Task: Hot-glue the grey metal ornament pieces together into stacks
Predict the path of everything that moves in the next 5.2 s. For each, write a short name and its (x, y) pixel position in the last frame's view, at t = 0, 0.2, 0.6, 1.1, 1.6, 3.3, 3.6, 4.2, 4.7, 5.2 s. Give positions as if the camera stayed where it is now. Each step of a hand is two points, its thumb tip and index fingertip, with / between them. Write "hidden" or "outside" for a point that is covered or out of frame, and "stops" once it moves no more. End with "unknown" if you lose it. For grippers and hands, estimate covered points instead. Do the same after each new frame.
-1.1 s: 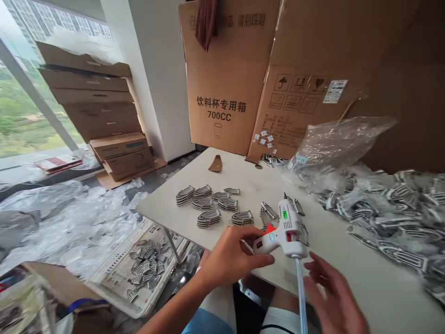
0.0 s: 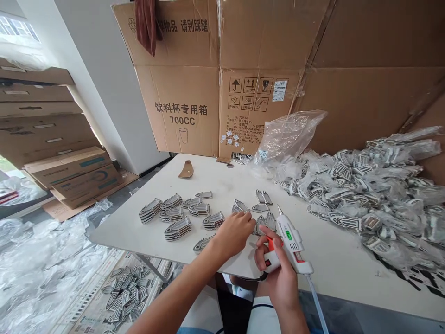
white hot glue gun: (288, 243) (286, 239) (281, 240) (262, 245) (253, 248) (252, 245) (258, 244) (257, 245) (253, 247) (251, 247)
grey fish-shaped metal ornament piece: (256, 227) (250, 230) (234, 238) (214, 218) (219, 217) (217, 214) (214, 210) (206, 219) (217, 220) (218, 223)
left hand: (245, 229)/(251, 231) (247, 235)/(251, 230) (235, 241)/(233, 240) (216, 216)/(216, 212) (221, 219)/(217, 218) (215, 218)/(212, 218) (213, 214)/(206, 213) (213, 216)/(205, 214) (219, 221)/(214, 213) (222, 223)/(219, 216)
right hand: (275, 237)/(264, 229) (273, 234)/(261, 228) (266, 236)/(255, 232) (243, 241)/(234, 244) (237, 247)/(228, 254) (235, 244)/(229, 247) (240, 245)/(232, 252) (238, 244)/(232, 253) (235, 247)/(228, 256) (234, 247)/(228, 257)

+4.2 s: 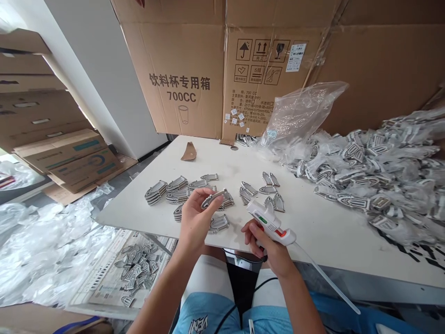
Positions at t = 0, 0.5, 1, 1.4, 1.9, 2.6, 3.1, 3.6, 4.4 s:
white hot glue gun: (270, 224) (265, 226) (263, 226) (263, 226) (263, 227) (263, 226) (262, 225) (260, 224) (278, 213)
grey fish-shaped metal ornament piece: (216, 199) (227, 200) (229, 203) (230, 204) (230, 205) (230, 206) (228, 203) (224, 196) (200, 178)
left hand: (224, 196)/(215, 194) (230, 201)/(224, 194) (233, 203)/(229, 197) (233, 203)/(228, 197) (233, 203)/(228, 197) (234, 203)/(228, 197) (232, 205)/(228, 195) (225, 198)/(221, 190) (205, 178)/(204, 176)
right hand: (250, 224)/(242, 232) (247, 226)/(239, 235) (246, 226)/(238, 236) (245, 226)/(244, 241) (245, 225)/(246, 242) (245, 225)/(246, 242) (244, 223)/(245, 241) (245, 225)/(242, 234) (264, 213)/(259, 216)

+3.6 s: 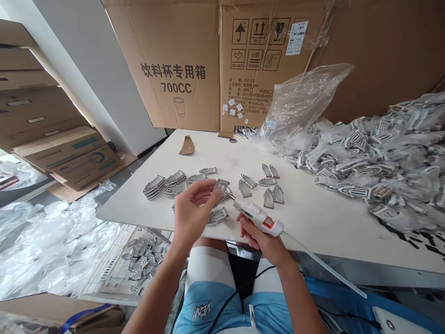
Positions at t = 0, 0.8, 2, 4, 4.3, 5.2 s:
white hot glue gun: (258, 216) (276, 204) (287, 204) (280, 209) (281, 207) (282, 204)
grey fish-shaped metal ornament piece: (220, 189) (196, 173) stops
grey fish-shaped metal ornament piece: (245, 189) (245, 189) (256, 202) (252, 209) (252, 208) (251, 205)
left hand: (221, 191)/(217, 184) (203, 172)/(201, 170) (268, 212)/(258, 192) unknown
right hand: (242, 217)/(240, 226) (261, 205)/(257, 208) (274, 200)/(268, 204) (255, 209)/(262, 212) (255, 208)/(262, 211) (256, 205)/(261, 208)

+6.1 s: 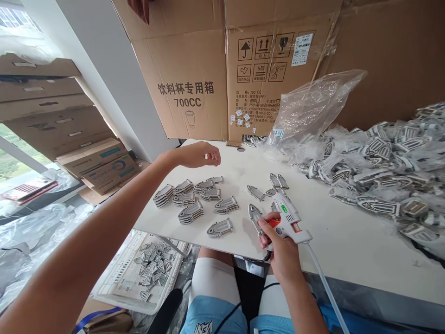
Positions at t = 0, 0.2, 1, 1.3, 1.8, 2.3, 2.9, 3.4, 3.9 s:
white hot glue gun: (288, 219) (288, 219) (288, 218) (288, 218) (288, 218) (289, 220) (287, 219) (279, 220) (271, 228)
grey fish-shaped metal ornament piece: (256, 217) (256, 217) (255, 217) (256, 217) (256, 217) (257, 217) (255, 218) (249, 225) (237, 233)
left hand: (217, 164)/(218, 166) (221, 168)/(222, 170) (216, 199)/(224, 202) (219, 199)/(220, 201) (225, 193)/(225, 196) (228, 196)/(232, 198) (244, 297)/(232, 292) (231, 266)/(220, 259) (244, 238)/(236, 240)
right hand: (260, 219)/(267, 222) (260, 219)/(267, 222) (259, 219)/(267, 222) (259, 219)/(267, 223) (260, 219)/(267, 222) (260, 219)/(268, 223) (258, 221)/(267, 223) (253, 225)/(261, 226) (245, 237)/(253, 240)

